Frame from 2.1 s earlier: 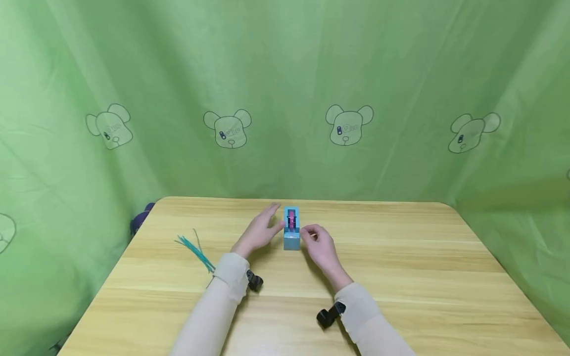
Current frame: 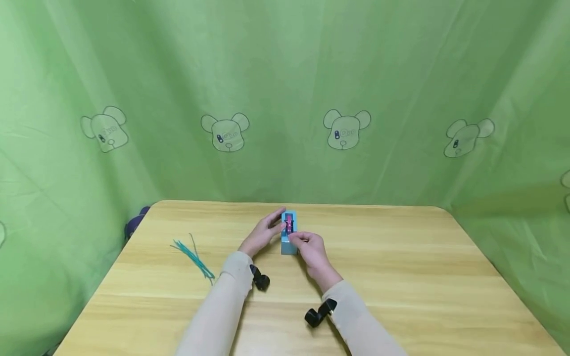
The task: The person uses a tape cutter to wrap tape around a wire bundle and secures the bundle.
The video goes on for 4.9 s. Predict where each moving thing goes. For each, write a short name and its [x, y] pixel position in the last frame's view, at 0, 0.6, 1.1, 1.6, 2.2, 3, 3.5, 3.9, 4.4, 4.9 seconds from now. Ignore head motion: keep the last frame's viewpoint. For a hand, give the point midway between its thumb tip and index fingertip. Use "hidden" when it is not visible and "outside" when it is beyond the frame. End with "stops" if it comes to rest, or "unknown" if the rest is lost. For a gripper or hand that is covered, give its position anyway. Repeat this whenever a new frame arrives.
translucent pink tape strip: [289, 233] [289, 231] [290, 233] [290, 235] [290, 239] [290, 243] [290, 246] [289, 249] [290, 252] [291, 254]
right hand: [303, 236] [303, 233] [304, 237] [305, 240] [305, 245] [304, 254] [303, 258] [302, 263] [305, 266] [306, 271]

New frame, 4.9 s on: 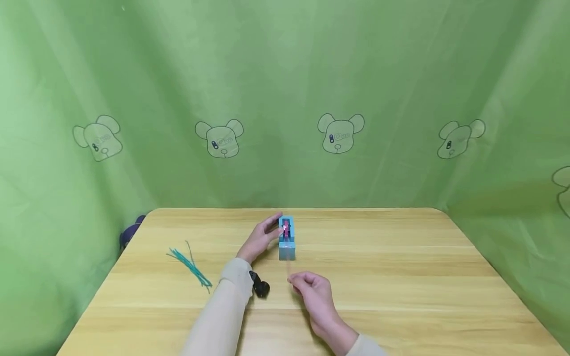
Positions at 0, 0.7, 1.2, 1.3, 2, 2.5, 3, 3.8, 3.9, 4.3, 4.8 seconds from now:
left hand: [296, 219] [296, 219] [295, 219] [295, 219] [289, 221] [284, 220] [280, 222] [265, 227] [263, 227] [257, 225] [251, 227]

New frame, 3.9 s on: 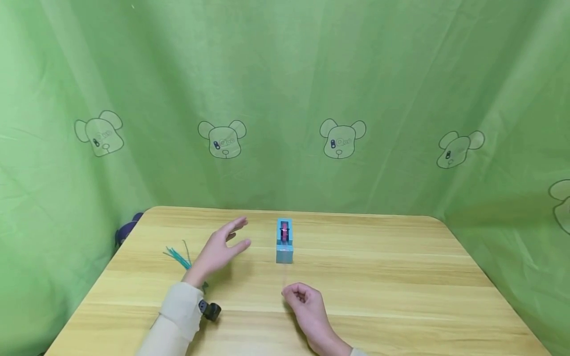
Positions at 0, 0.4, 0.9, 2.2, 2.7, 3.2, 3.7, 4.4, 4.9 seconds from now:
left hand: [263, 228] [256, 227] [250, 228] [229, 230] [223, 231] [217, 234] [211, 239] [207, 248] [204, 253]

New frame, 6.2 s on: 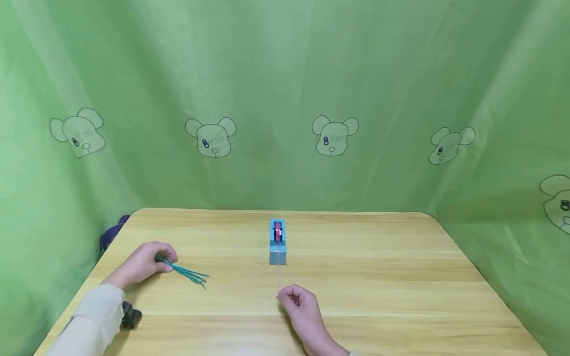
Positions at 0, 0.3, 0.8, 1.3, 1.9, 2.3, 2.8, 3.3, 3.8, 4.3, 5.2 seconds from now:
green wire bundle: [181, 270] [183, 267] [184, 261] [183, 260] [180, 257] [183, 258] [184, 258] [191, 257] [195, 256] [203, 255] [212, 264]
left hand: [191, 263] [190, 264] [191, 265] [191, 266] [191, 261] [193, 260] [194, 260] [201, 258] [204, 256] [211, 257] [218, 265]

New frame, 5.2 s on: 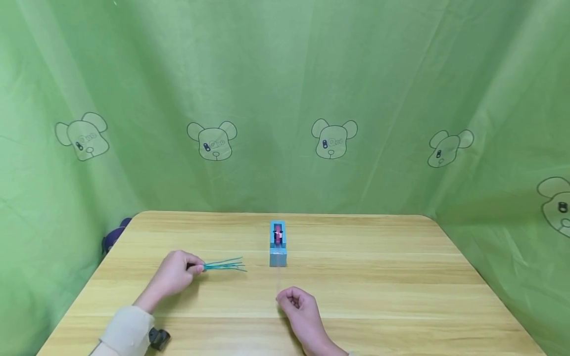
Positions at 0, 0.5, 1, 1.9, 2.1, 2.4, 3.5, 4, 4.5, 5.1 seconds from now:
green wire bundle: [213, 266] [220, 271] [226, 272] [234, 276] [236, 276] [239, 277] [252, 276] [259, 276] [264, 278] [269, 280]
left hand: [219, 267] [227, 271] [233, 273] [242, 275] [244, 276] [247, 276] [258, 277] [266, 278] [270, 279] [276, 282]

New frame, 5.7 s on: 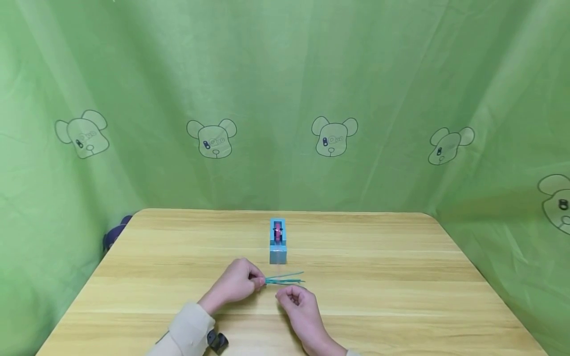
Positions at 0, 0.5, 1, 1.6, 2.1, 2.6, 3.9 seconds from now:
green wire bundle: [272, 281] [274, 284] [275, 285] [280, 287] [285, 286] stops
left hand: [279, 281] [281, 284] [282, 286] [286, 288] [289, 289] [292, 288] [293, 287]

